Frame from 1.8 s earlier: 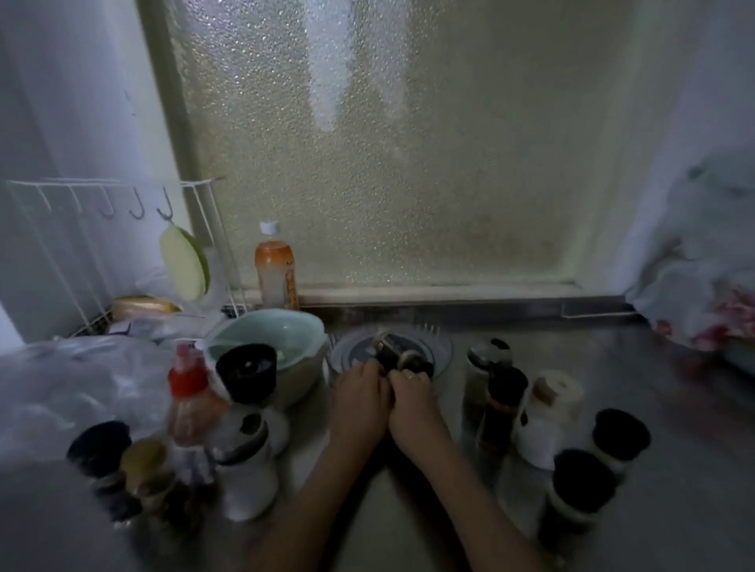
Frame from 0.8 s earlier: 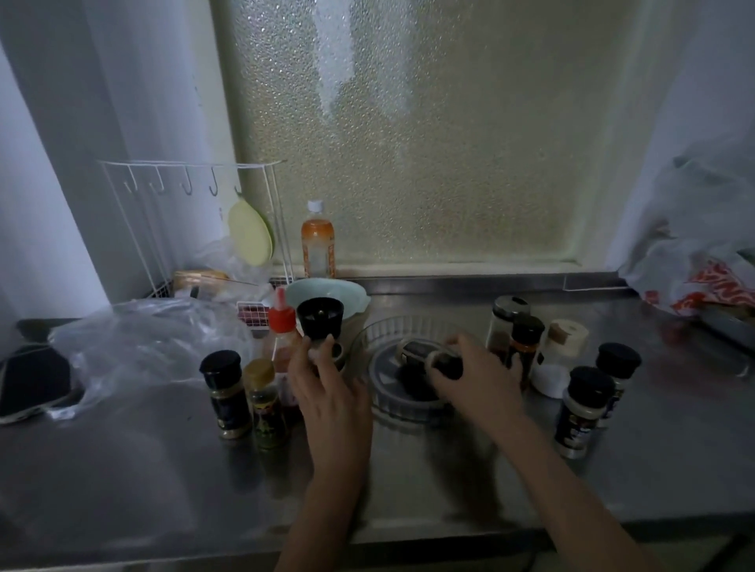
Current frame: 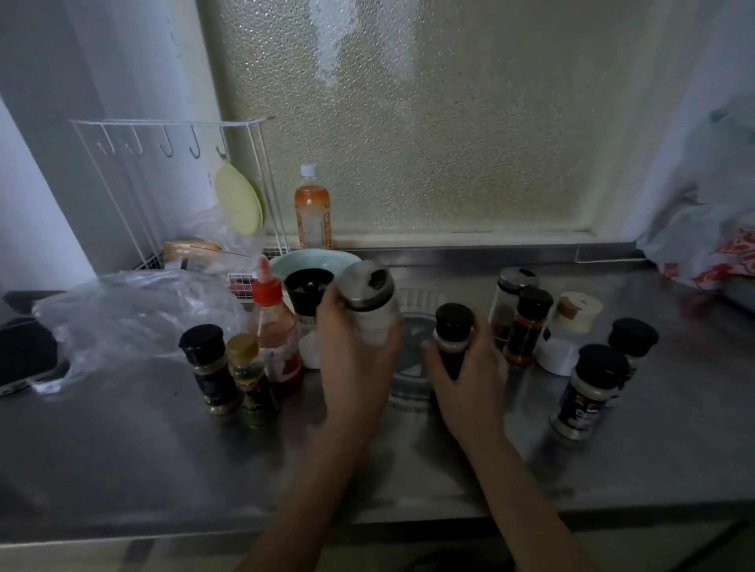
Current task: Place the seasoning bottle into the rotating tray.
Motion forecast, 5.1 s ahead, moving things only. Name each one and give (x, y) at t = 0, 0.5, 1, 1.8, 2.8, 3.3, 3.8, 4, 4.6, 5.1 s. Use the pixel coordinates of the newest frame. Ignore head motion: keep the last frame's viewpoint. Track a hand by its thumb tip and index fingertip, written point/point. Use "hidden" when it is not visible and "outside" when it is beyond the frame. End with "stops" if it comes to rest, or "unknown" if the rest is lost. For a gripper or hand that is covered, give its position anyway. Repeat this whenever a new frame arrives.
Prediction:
steel-lidded glass shaker of white seasoning: (370, 307) (391, 285) stops
black-capped spice jar with dark label: (587, 393) (586, 374) (561, 372) (403, 339) (400, 341) (408, 342) (412, 328) (421, 327) (410, 313) (410, 313)
small gold-capped seasoning bottle: (251, 379) (251, 379) (246, 360) (370, 310) (371, 301) (390, 296) (423, 315) (418, 313) (402, 306) (387, 300)
steel-lidded glass shaker of brown seasoning: (511, 303) (511, 303) (511, 303) (511, 303) (507, 259) (477, 331) (472, 337) stops
black-capped jar of red spice: (526, 327) (526, 327) (526, 327) (526, 327) (526, 327) (526, 327) (519, 329) (519, 327) (457, 292) (449, 293)
left hand: (400, 315)/(351, 274) (365, 336)/(330, 311) (280, 359)/(226, 329) (384, 312)/(367, 274) (398, 339)/(400, 321) (416, 331)/(415, 322) (422, 342)/(407, 313) (422, 345)/(415, 320) (391, 329)/(391, 318) (380, 332)/(371, 290)
right hand: (426, 338)/(457, 309) (549, 347)/(593, 341) (543, 363)/(609, 333) (464, 316)/(463, 285) (494, 247)/(515, 218) (455, 315)/(460, 286) (506, 309)/(501, 272) (512, 300)/(504, 275) (443, 285)/(441, 273) (593, 286)/(601, 262)

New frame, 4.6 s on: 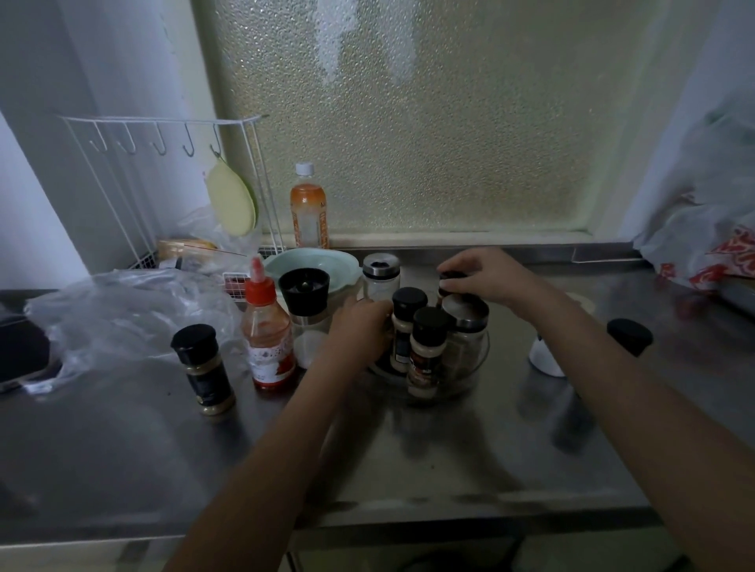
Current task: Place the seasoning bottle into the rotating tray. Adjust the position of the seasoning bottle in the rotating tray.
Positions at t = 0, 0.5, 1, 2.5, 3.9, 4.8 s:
small gold-capped seasoning bottle: (396, 307) (381, 300) (371, 287) (371, 287) (371, 287) hidden
black-capped jar of red spice: (452, 292) (401, 286) stops
black-capped spice jar with blue-black label: (626, 342) (626, 342) (628, 352) (471, 330) stops
ketchup squeeze bottle with red nozzle: (268, 334) (268, 334) (268, 334) (268, 334) (334, 267) (365, 289)
glass salt grinder with wide black top: (308, 314) (308, 314) (308, 314) (308, 314) (467, 243) (460, 280)
left hand: (386, 329)/(386, 318) (374, 331)/(366, 289) (359, 337)/(346, 303) (286, 332)/(224, 292) (362, 288)/(336, 270) (355, 339)/(352, 308)
right hand: (438, 284)/(436, 272) (588, 286)/(596, 262) (598, 324)/(626, 297) (486, 322)/(500, 297) (459, 230)/(478, 194) (425, 262)/(428, 262)

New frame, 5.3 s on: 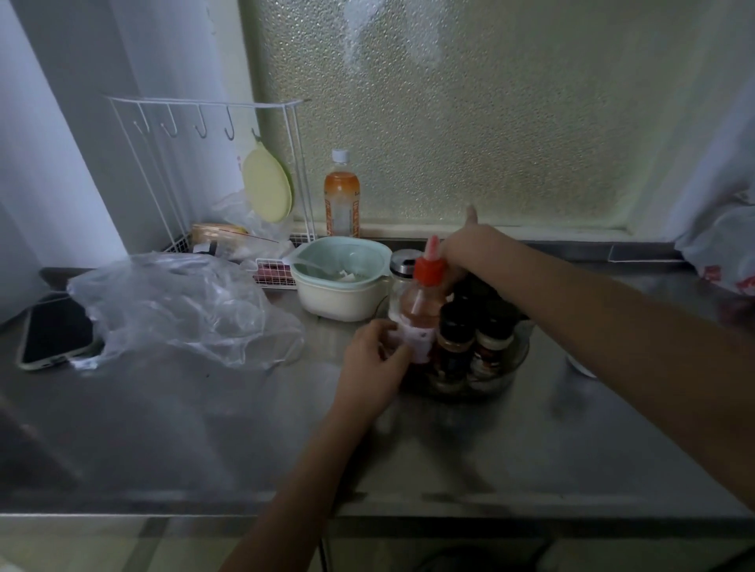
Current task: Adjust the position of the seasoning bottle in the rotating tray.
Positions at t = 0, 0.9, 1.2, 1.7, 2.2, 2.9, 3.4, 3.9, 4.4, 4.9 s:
steel-lidded glass shaker of white seasoning: (403, 281) (403, 281) (403, 281) (403, 281) (403, 281) (403, 281) (434, 329) (428, 329) stops
small gold-capped seasoning bottle: hidden hidden (408, 336) (417, 319) (415, 315) (398, 319) (396, 292) stops
ketchup squeeze bottle with red nozzle: (421, 309) (503, 311) stops
glass salt grinder with wide black top: (470, 287) (414, 269) stops
salt jar with cream lid: (583, 360) (583, 360) (583, 360) (636, 345) (656, 337) (522, 333) (505, 336) (464, 313) (474, 305) (474, 305)
left hand: (411, 346)/(409, 335) (383, 321)/(392, 317) (417, 342)/(414, 325) (428, 296)/(421, 271) (419, 339)/(403, 309) (411, 335)/(387, 317) (458, 344)/(412, 313) (455, 339)/(411, 315) (449, 335)/(401, 293) (451, 339)/(401, 302)
right hand: (438, 287)/(438, 257) (470, 388)/(469, 386) (497, 377)/(501, 382) (603, 342)/(616, 316) (598, 324)/(638, 305) (492, 328)/(524, 294) (467, 324)/(497, 293) (453, 306)/(463, 280) (548, 209)/(544, 199) (441, 256)/(465, 249)

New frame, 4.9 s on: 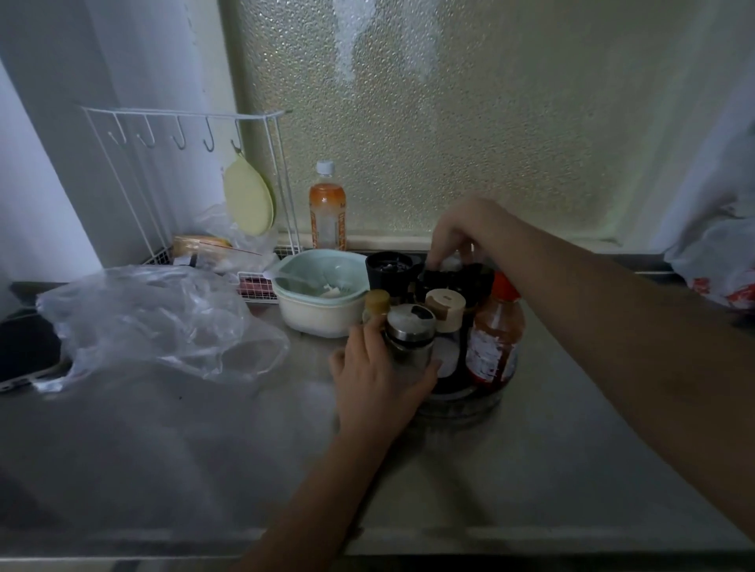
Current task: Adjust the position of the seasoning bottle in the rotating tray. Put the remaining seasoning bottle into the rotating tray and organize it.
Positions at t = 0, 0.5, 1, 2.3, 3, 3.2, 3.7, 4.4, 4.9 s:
steel-lidded glass shaker of white seasoning: (409, 342) (400, 345) (405, 349) (392, 293) stops
steel-lidded glass shaker of brown seasoning: (446, 269) (463, 217) (465, 375) (394, 344) stops
ketchup squeeze bottle with red nozzle: (495, 330) (495, 330) (495, 330) (448, 342) (336, 353) (330, 359) (330, 362) (325, 361) (330, 365)
salt jar with cream lid: (442, 330) (442, 330) (442, 330) (442, 330) (433, 334) (426, 328) (430, 359) (400, 286) (400, 286)
left hand: (435, 359)/(384, 320) (429, 360)/(382, 326) (421, 370)/(382, 319) (467, 344)/(425, 312) (299, 321)/(294, 309) (297, 326)/(294, 312) (315, 334)/(307, 326) (312, 334)/(306, 329) (313, 336)/(306, 336)
right hand: (427, 271)/(451, 263) (437, 168)/(446, 168) (444, 344)/(444, 305) (406, 449)/(411, 411) (445, 279)/(451, 252) (410, 288)/(420, 279) (402, 320)/(409, 298) (533, 288)/(533, 300) (464, 408)/(457, 401)

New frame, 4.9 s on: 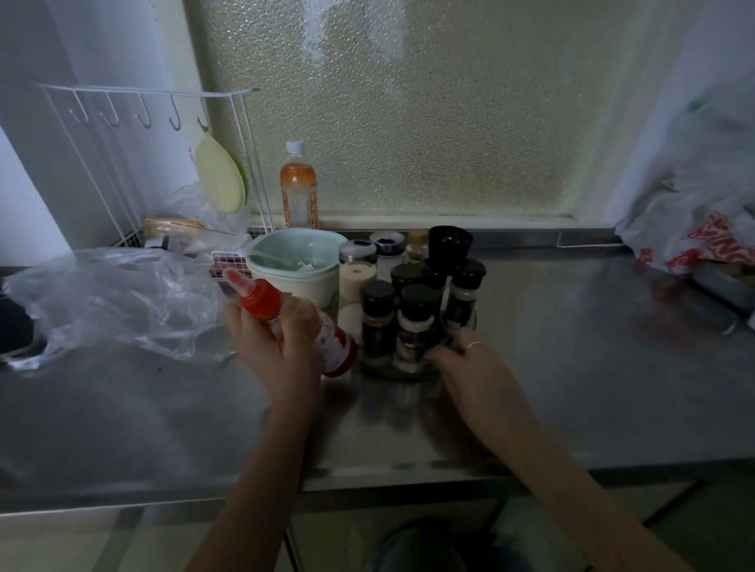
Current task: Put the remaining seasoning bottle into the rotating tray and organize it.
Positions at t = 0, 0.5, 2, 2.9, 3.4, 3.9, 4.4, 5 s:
small gold-capped seasoning bottle: (415, 248) hidden (373, 291) (365, 292) (317, 286) (320, 299) (328, 309) (306, 315)
black-capped spice jar with blue-black label: (462, 295) (462, 295) (462, 295) (405, 314) (384, 317) (384, 317) (384, 317) (415, 290)
ketchup squeeze bottle with red nozzle: (301, 326) (305, 324) (372, 375) (369, 392) (349, 370) (483, 304) (447, 303) (444, 298)
glass salt grinder with wide black top: (447, 254) (447, 254) (464, 268) (442, 254) stops
left hand: (284, 299)/(277, 300) (293, 298)/(284, 298) (378, 327)/(382, 334) (363, 332)/(376, 342) (346, 323)/(349, 327) (378, 322)/(369, 324) (386, 336)/(369, 338) (363, 341)/(350, 333)
right hand: (426, 362)/(421, 358) (536, 234)/(525, 216) (446, 263)/(474, 224) (398, 305)/(406, 277) (363, 339)/(369, 292) (456, 319)/(493, 290) (427, 323)/(461, 299) (380, 334)/(395, 309)

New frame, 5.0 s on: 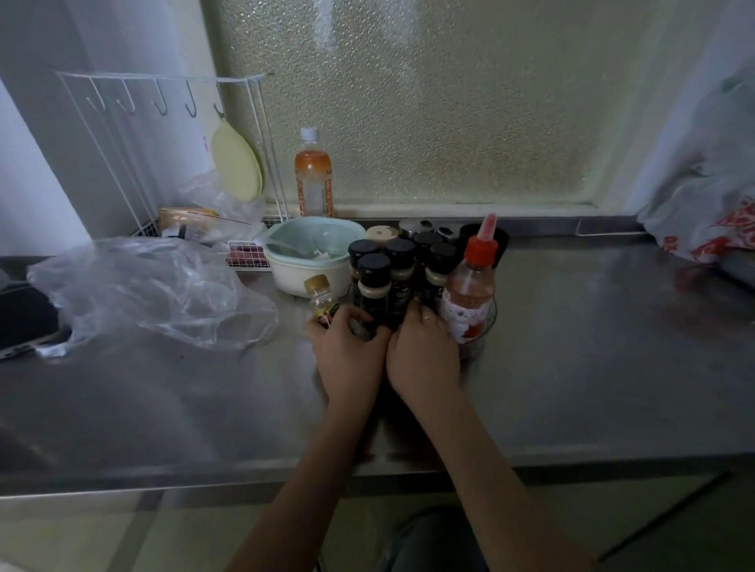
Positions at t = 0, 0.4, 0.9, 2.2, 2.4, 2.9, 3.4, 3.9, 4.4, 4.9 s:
black-capped spice jar with dark label: (374, 289) (381, 292) (397, 295) (431, 285) (441, 289) (451, 283) (463, 280) (467, 275) (461, 320) (461, 320)
small gold-capped seasoning bottle: (324, 304) (325, 302) (307, 303) (393, 292) (394, 298) (420, 293) (439, 296) (442, 294) (440, 319) (440, 319)
black-capped spice jar with blue-black label: (438, 278) (442, 251) (442, 251) (442, 251) (442, 251) (442, 251) hidden hidden hidden hidden
black-capped jar of tan spice: (361, 255) (361, 255) (361, 255) (359, 289) (363, 287) (388, 291) (404, 300) (409, 303) (404, 306) (406, 310)
left hand: (383, 330)/(370, 321) (383, 315)/(376, 316) (353, 316)/(358, 314) (366, 315)/(347, 293) (372, 314)/(360, 301) (388, 317)/(371, 313) (410, 324)/(381, 329) (423, 322)/(387, 319) stops
right hand: (400, 323)/(414, 297) (407, 353)/(415, 358) (383, 314)/(416, 305) (384, 319)/(411, 298) (399, 318)/(420, 307) (401, 311)/(436, 296) (434, 321)/(451, 326) (436, 308)/(458, 304) (417, 243)/(411, 246) (404, 250)/(409, 230)

